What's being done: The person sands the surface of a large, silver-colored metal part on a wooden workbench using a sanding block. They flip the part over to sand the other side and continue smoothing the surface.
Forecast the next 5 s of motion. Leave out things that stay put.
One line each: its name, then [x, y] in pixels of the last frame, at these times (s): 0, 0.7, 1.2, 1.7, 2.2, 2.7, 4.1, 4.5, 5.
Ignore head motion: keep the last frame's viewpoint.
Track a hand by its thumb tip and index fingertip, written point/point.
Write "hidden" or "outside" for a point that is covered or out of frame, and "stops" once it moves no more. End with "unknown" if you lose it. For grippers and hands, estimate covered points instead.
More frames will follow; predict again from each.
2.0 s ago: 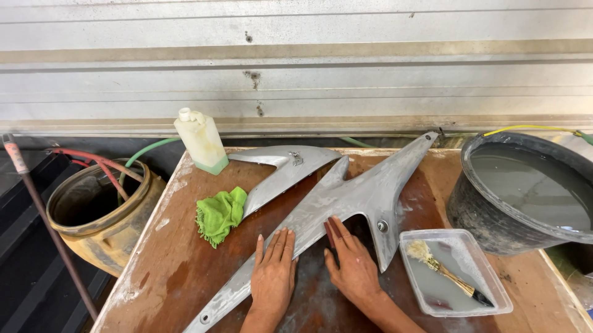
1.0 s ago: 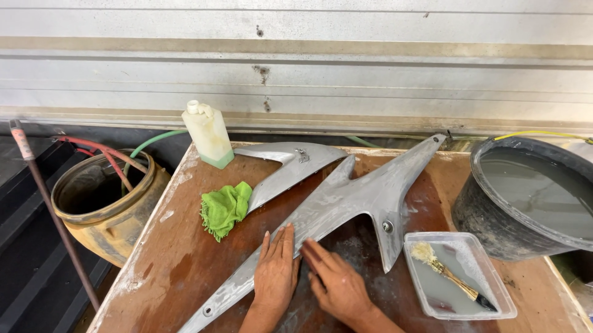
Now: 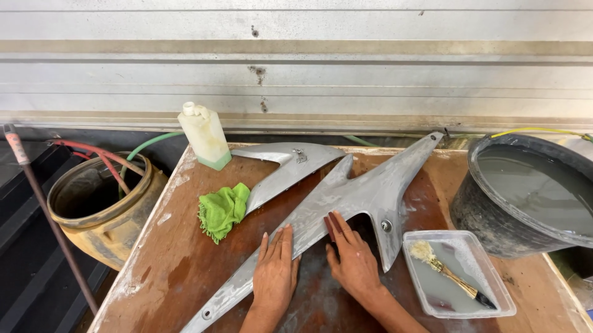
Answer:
dark red sanding block: [330, 228] [323, 232] [316, 236] [304, 244] [308, 237] [321, 229] [301, 255] [303, 253] [318, 235]
left hand: [298, 259]/[286, 228] [299, 258]/[286, 227] [299, 258]/[287, 227] [297, 258]/[287, 227] [297, 260]/[284, 227] [292, 262]/[282, 228] [284, 266]/[276, 227] stops
right hand: [331, 251]/[330, 217] [327, 251]/[321, 221] [324, 254]/[313, 223] [312, 269]/[298, 235] [319, 259]/[306, 225] [323, 252]/[321, 218] [308, 277]/[297, 247] [311, 272]/[299, 241] [322, 255]/[315, 222]

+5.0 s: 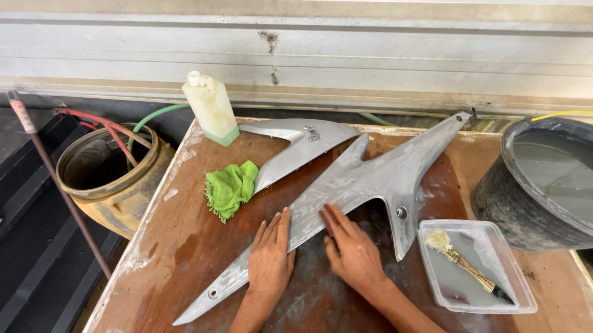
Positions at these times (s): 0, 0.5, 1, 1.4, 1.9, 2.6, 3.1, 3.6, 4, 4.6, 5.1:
dark red sanding block: [328, 220] [330, 221] [311, 232] [313, 230] [329, 220] [328, 221] [355, 207] [321, 230] [318, 232] [336, 215] [339, 211]
left hand: [289, 250]/[284, 210] [289, 250]/[284, 211] [289, 250]/[285, 211] [289, 251]/[284, 211] [288, 249]/[284, 210] [304, 246]/[299, 216] [302, 247]/[299, 219] [300, 244]/[296, 220] [290, 242]/[292, 218] [304, 247]/[299, 220] [303, 246]/[299, 221]
right hand: [331, 241]/[325, 206] [331, 242]/[327, 208] [317, 256]/[309, 221] [318, 254]/[310, 220] [333, 239]/[327, 205] [332, 243]/[327, 206] [345, 232]/[358, 198] [322, 255]/[318, 218] [322, 255]/[315, 220] [336, 238]/[334, 203] [340, 235]/[339, 198]

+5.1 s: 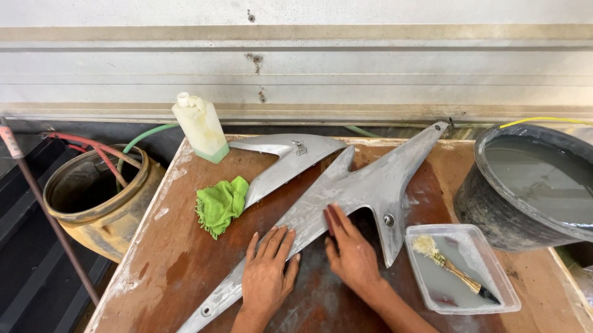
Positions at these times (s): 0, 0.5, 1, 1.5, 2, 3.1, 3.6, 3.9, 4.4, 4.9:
dark red sanding block: [330, 220] [318, 231] [334, 214] [322, 224] [331, 216] [320, 224] [330, 216] [332, 215] [328, 223] [308, 245]
right hand: [332, 244]/[329, 208] [323, 253]/[315, 221] [338, 235]/[332, 203] [327, 246]/[318, 214] [334, 238]/[330, 206] [326, 245]/[315, 213] [334, 238]/[329, 204] [335, 237]/[331, 205] [329, 245]/[325, 209] [317, 263]/[304, 232]

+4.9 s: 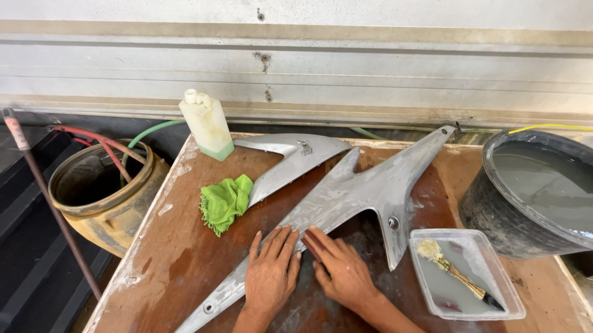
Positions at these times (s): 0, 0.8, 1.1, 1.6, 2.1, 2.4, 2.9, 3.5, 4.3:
dark red sanding block: [311, 245] [331, 223] [325, 227] [344, 212] [339, 216] [344, 212] [356, 210] [353, 213] hidden
left hand: [298, 254]/[295, 232] [298, 254]/[294, 232] [298, 254]/[295, 232] [298, 254]/[295, 232] [298, 254]/[295, 232] [298, 254]/[295, 232] [304, 254]/[302, 229] [346, 236]/[338, 205] [446, 294]/[426, 278]
right hand: [321, 264]/[309, 232] [336, 244]/[327, 212] [331, 246]/[323, 217] [343, 237]/[345, 203] [335, 243]/[339, 204] [341, 238]/[347, 201] [342, 235]/[359, 201] [355, 242]/[354, 206] [445, 285]/[441, 280]

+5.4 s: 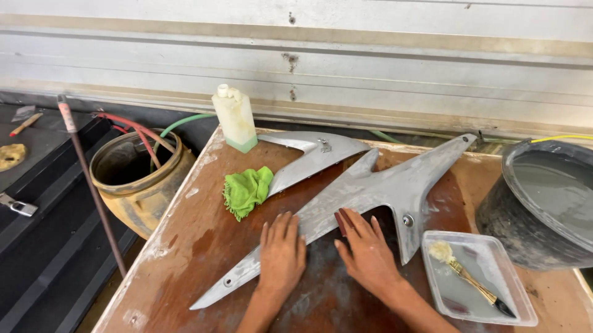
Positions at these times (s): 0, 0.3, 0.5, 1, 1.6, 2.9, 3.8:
dark red sanding block: [341, 223] [296, 254] [315, 239] [303, 247] [263, 273] [328, 227] [347, 216]
left hand: [301, 237]/[295, 216] [277, 239]/[276, 228] [264, 240]/[264, 248] [265, 234]/[263, 250] [251, 252]/[254, 246] [262, 243]/[264, 235] [335, 238]/[334, 207]
right hand: [338, 244]/[341, 212] [300, 275]/[294, 244] [313, 261]/[315, 229] [300, 267]/[300, 235] [272, 293]/[258, 265] [323, 245]/[330, 218] [343, 235]/[347, 207]

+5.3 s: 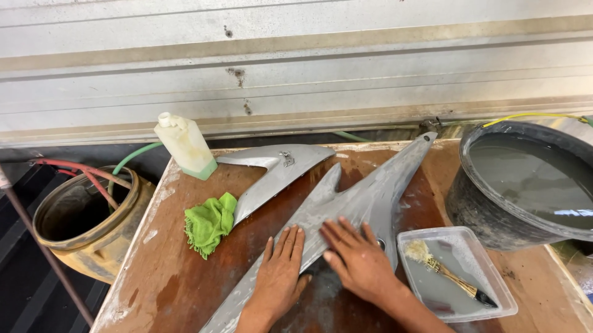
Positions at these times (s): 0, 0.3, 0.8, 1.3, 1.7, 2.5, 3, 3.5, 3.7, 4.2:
dark red sanding block: [326, 237] [327, 235] [331, 232] [339, 225] [327, 239] [344, 235] [348, 227] [327, 232] [332, 227] [338, 220]
left hand: [307, 278]/[300, 231] [308, 277]/[300, 232] [310, 277]/[301, 231] [317, 265]/[315, 233] [313, 262]/[311, 229] stops
right hand: [325, 253]/[322, 227] [326, 254]/[324, 228] [331, 250]/[329, 226] [340, 237]/[338, 217] [331, 255]/[323, 234] [339, 258]/[346, 228] [345, 243]/[348, 220] [331, 245]/[329, 225] [336, 239]/[331, 220] [341, 233]/[337, 215]

